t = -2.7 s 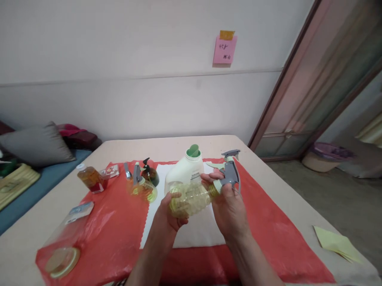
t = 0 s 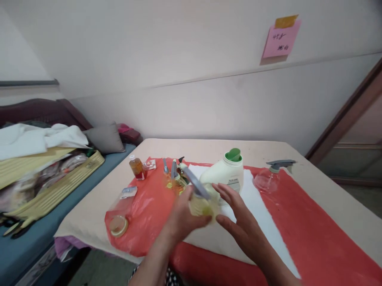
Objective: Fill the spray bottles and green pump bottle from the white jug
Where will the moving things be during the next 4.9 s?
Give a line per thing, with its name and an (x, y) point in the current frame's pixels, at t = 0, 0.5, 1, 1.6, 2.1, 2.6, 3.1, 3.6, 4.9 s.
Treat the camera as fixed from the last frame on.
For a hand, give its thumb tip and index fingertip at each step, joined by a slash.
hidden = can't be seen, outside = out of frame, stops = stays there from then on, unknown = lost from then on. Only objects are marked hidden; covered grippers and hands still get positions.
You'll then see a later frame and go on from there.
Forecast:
yellow translucent spray bottle: (201, 203) (164, 191) (166, 192) stops
gray trigger spray head with tube: (194, 181) (154, 177) (155, 177) stops
pink translucent spray bottle: (267, 181) (267, 181) (267, 181) (267, 181) (267, 181) (262, 197) (254, 226) (254, 219) (203, 162)
gray trigger spray head with tube: (280, 164) (280, 164) (280, 164) (280, 164) (280, 164) (285, 170) (296, 182) (303, 184) outside
left hand: (209, 215)/(203, 191) (166, 191)/(161, 184) unknown
right hand: (217, 213)/(219, 185) (244, 190)/(244, 184) (255, 188)/(253, 183) (291, 193)/(290, 192) (268, 168)/(273, 171) unknown

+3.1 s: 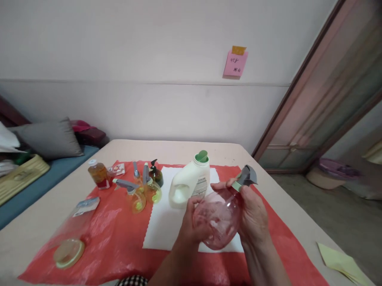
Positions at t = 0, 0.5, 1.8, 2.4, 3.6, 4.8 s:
pink translucent spray bottle: (217, 219) (219, 212) (179, 165) (184, 152) (204, 137) (190, 196)
gray trigger spray head with tube: (245, 177) (250, 178) outside outside outside (310, 180)
left hand: (215, 228)/(208, 203) (228, 237)/(196, 201) (178, 163)/(168, 159) (189, 146)/(174, 137) (210, 135)/(196, 117) (194, 209)/(178, 187)
right hand: (239, 184)/(229, 186) (242, 182)/(230, 183) outside/(357, 188) outside/(364, 188) outside/(362, 187) (312, 177)/(284, 173)

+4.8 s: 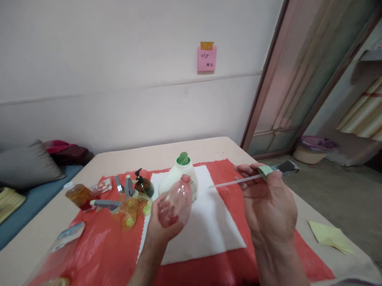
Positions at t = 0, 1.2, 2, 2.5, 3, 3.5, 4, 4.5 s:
pink translucent spray bottle: (176, 203) (185, 209) (181, 206) (190, 206) (192, 209) (198, 206) (192, 204) (193, 205)
gray trigger spray head with tube: (278, 169) (215, 178) (211, 178) (220, 177) (221, 175) (224, 175) (222, 176) (220, 176)
left hand: (180, 217)/(163, 196) (186, 231)/(173, 197) (183, 219)/(172, 203) (172, 202)/(183, 197) (187, 220)/(177, 195) (180, 215)/(183, 198) (187, 234)/(169, 195) (190, 231)/(172, 195)
right hand: (279, 166)/(256, 165) (204, 184)/(197, 180) (202, 181)/(195, 180) (210, 177)/(203, 180) (212, 177)/(206, 181) (215, 177)/(210, 180) (213, 177)/(207, 180) (213, 178)/(205, 180)

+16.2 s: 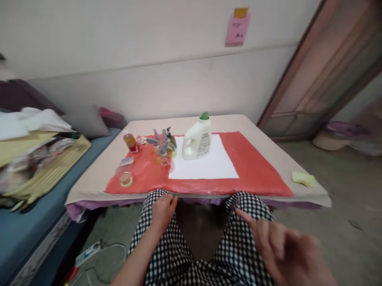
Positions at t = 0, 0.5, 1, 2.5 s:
left hand: (177, 196)/(176, 206) (228, 222)/(229, 220) (232, 228)/(242, 232) (216, 266)/(219, 276)

